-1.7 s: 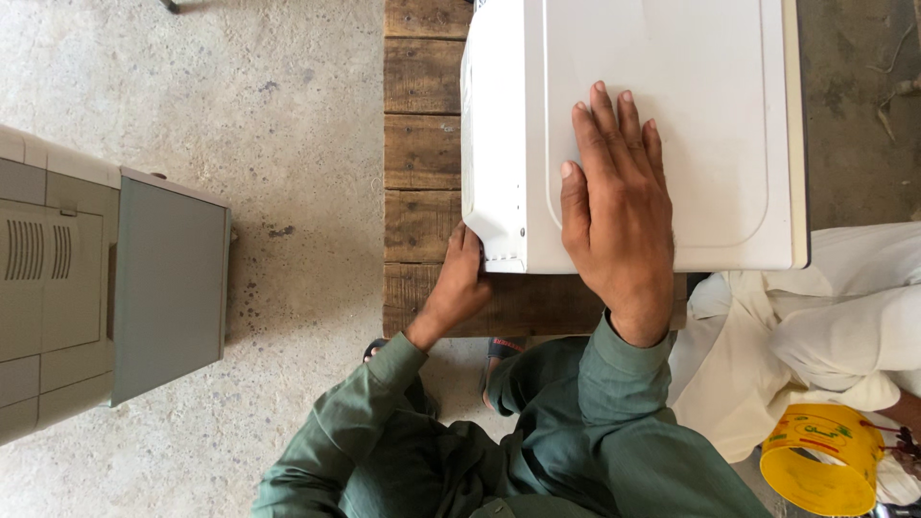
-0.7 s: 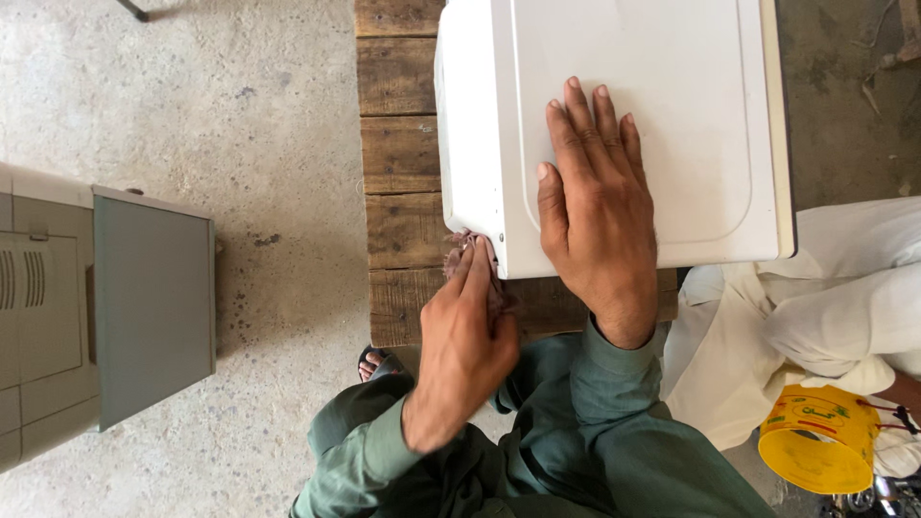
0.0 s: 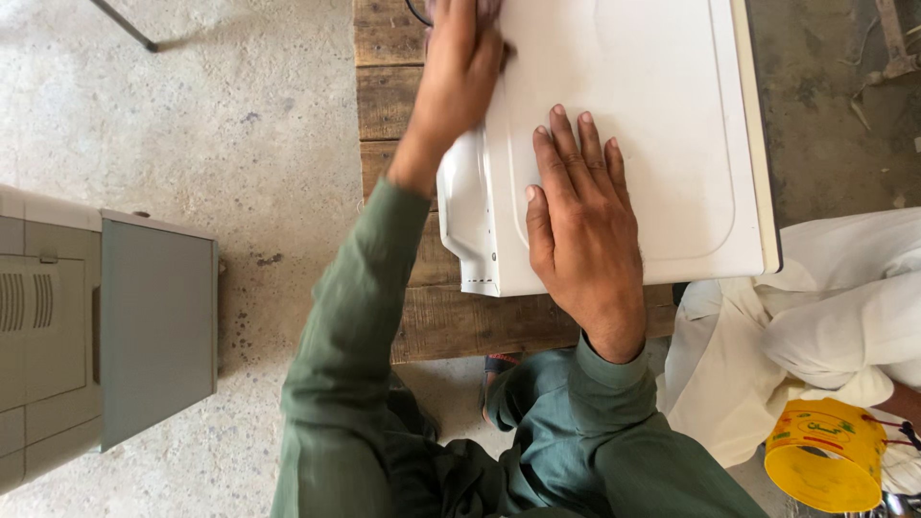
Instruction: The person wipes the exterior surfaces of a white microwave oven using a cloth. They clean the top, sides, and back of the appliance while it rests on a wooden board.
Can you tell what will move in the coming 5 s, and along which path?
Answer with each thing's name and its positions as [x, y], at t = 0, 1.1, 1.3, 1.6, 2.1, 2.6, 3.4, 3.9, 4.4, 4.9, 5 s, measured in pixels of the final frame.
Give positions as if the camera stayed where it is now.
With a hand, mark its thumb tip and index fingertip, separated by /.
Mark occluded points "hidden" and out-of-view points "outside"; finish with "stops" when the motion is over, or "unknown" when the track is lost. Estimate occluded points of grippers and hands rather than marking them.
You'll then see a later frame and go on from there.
white microwave oven: [604, 115] [604, 115] [604, 115] [604, 115] [604, 115] [604, 115] [583, 111] [590, 117] [566, 154] [563, 117] [567, 115]
mauve cloth: [486, 22] [444, 23] [438, 24] [449, 14] [431, 126] [441, 235] [409, 116] [414, 110] [398, 187] [423, 186] [428, 188]
left hand: [493, 33]/outside outside [422, 30]/[437, 8] outside [423, 87]/[443, 58] [432, 203]/[433, 171] [418, 27]/[434, 16] [433, 52]/[430, 52] [421, 176]/[402, 151] [461, 207]/[400, 158] [468, 217]/[408, 166]
right hand: [538, 190]/[545, 131] [533, 188]/[542, 127] [533, 184]/[542, 124] [532, 191]/[541, 132] [537, 198]/[548, 137] [540, 207]/[553, 146] [734, 164]/[729, 180] [719, 189]/[746, 153] [740, 194]/[765, 154] [746, 65]/[756, 31] [753, 48]/[760, 26]

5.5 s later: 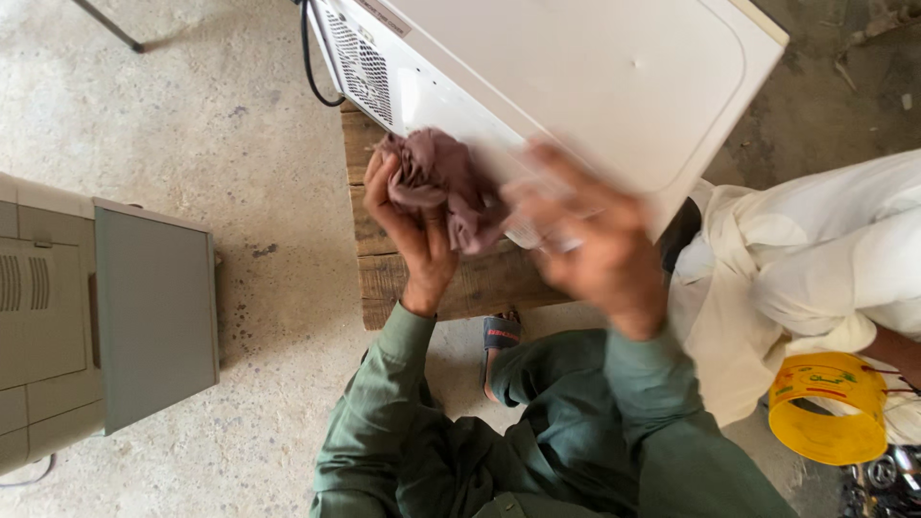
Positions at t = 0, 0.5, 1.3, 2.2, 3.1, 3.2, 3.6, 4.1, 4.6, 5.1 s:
mauve cloth: [443, 184] [519, 171] [517, 184] [419, 97] [390, 88] [383, 79] [395, 133] [389, 135] [506, 244] [563, 280]
left hand: [432, 189]/[391, 162] [522, 219]/[510, 184] [527, 214]/[536, 198] [437, 115]/[419, 64] [382, 63]/[340, 19] [376, 69]/[334, 28] [385, 125]/[359, 88] [370, 123]/[343, 88] [482, 218]/[454, 193] [544, 285]/[548, 257]
right hand: [532, 203]/[530, 175] [554, 138]/[571, 90] [551, 140]/[566, 92] [541, 140]/[553, 96] [546, 151]/[556, 106] [545, 148]/[554, 103] [540, 145]/[552, 100] [538, 141]/[549, 95] [539, 136]/[544, 94] [694, 120]/[693, 99]

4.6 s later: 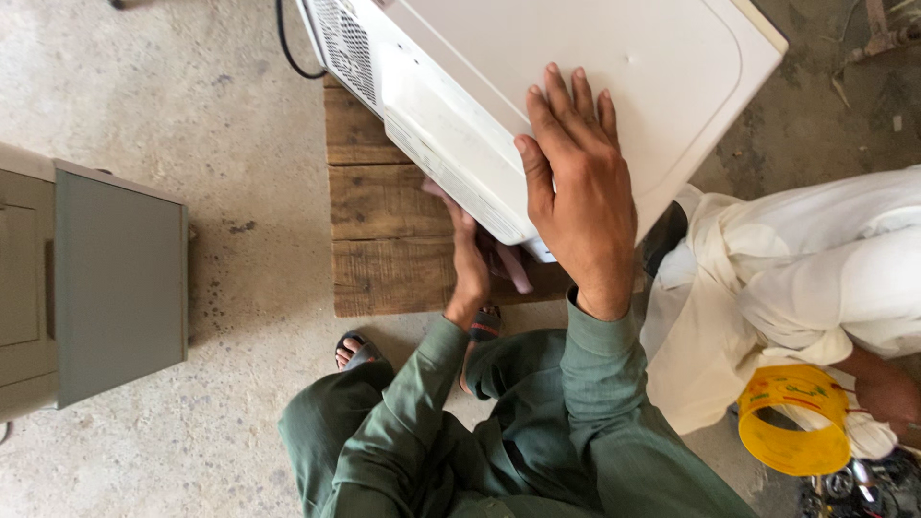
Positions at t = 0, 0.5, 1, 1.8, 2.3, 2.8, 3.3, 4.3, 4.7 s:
mauve cloth: [489, 242] [544, 282] [584, 273] [567, 269] [569, 268] [516, 188] [542, 202] [474, 147] [489, 166]
left hand: [466, 214]/[440, 186] [525, 285]/[530, 258] [574, 296]/[573, 263] [551, 282]/[557, 255] [551, 279]/[558, 249] [468, 128]/[424, 102] [522, 174]/[485, 139] [429, 97]/[392, 68] [440, 113]/[409, 80]
right hand: [524, 136]/[533, 92] [682, 131]/[683, 110] [575, 153]/[601, 93] [581, 142]/[602, 89] [583, 139]/[605, 89] [581, 144]/[607, 96] [577, 145]/[611, 95] [572, 153]/[605, 106] [572, 152]/[606, 106]

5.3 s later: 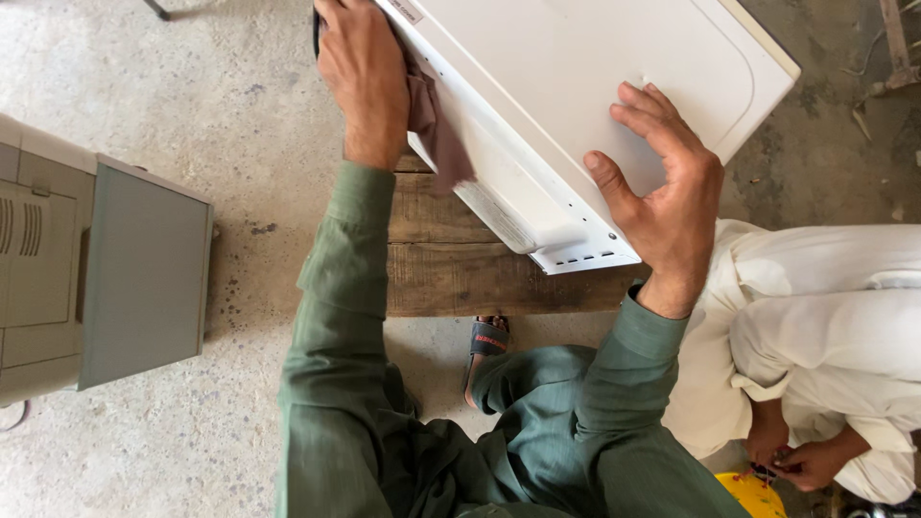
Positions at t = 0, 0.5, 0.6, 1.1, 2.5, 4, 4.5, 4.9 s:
mauve cloth: [429, 118] [423, 167] [429, 175] [463, 213] [492, 281] [517, 292] [510, 263] [413, 178]
left hand: [369, 23]/outside [389, 98]/[366, 84] [400, 112]/[373, 97] [434, 150]/[408, 126] [480, 240]/[465, 212] [510, 298]/[510, 258] [507, 288]/[516, 261] [423, 177]/[399, 132]
right hand: [580, 154]/[614, 114] [585, 148]/[618, 110] [584, 146]/[617, 109] [641, 124]/[645, 111] [553, 137]/[558, 119] [545, 136]/[546, 123] stops

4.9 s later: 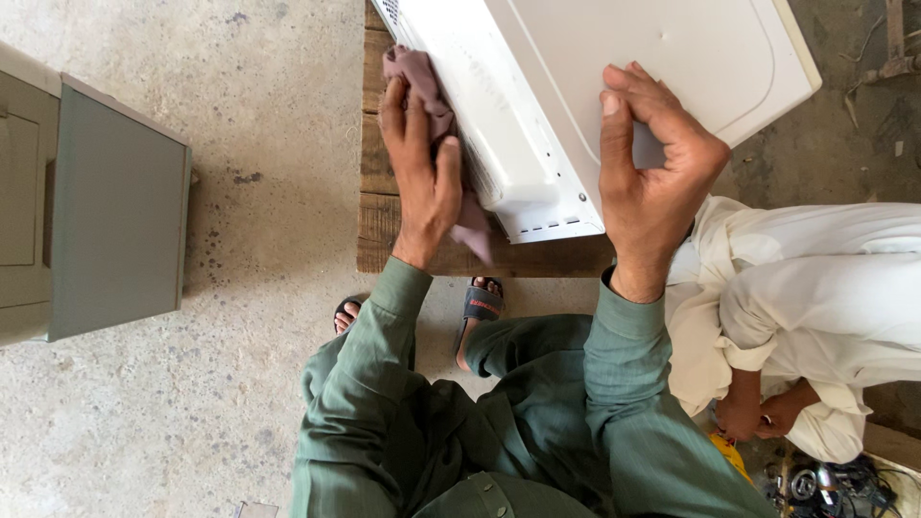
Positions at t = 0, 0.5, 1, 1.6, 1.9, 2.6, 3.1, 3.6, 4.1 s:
mauve cloth: [439, 137] [474, 121] [494, 134] [434, 101] [465, 170] [463, 165] [468, 163] [485, 206] [496, 205]
left hand: [451, 137]/[427, 85] [480, 147]/[484, 115] [489, 165]/[495, 144] [446, 124]/[434, 89] [476, 181]/[468, 175] [471, 173]/[465, 170] [468, 170]/[465, 161] [493, 216]/[488, 214] [505, 223]/[505, 218]
right hand: [611, 94]/[609, 80] [609, 98]/[606, 90] stops

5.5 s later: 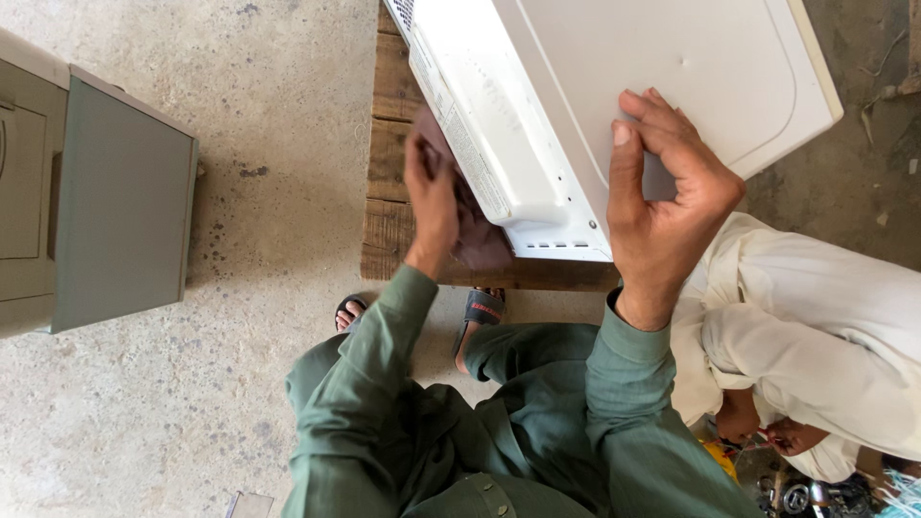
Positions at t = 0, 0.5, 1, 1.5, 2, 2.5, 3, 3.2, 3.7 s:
mauve cloth: [463, 204] [485, 245] [485, 259] [476, 250] [487, 267] [482, 260] [479, 254] [488, 273] [486, 270]
left hand: [449, 161]/[434, 128] [474, 201]/[474, 184] [479, 220]/[481, 197] [466, 213]/[468, 203] [469, 215]/[494, 215] stops

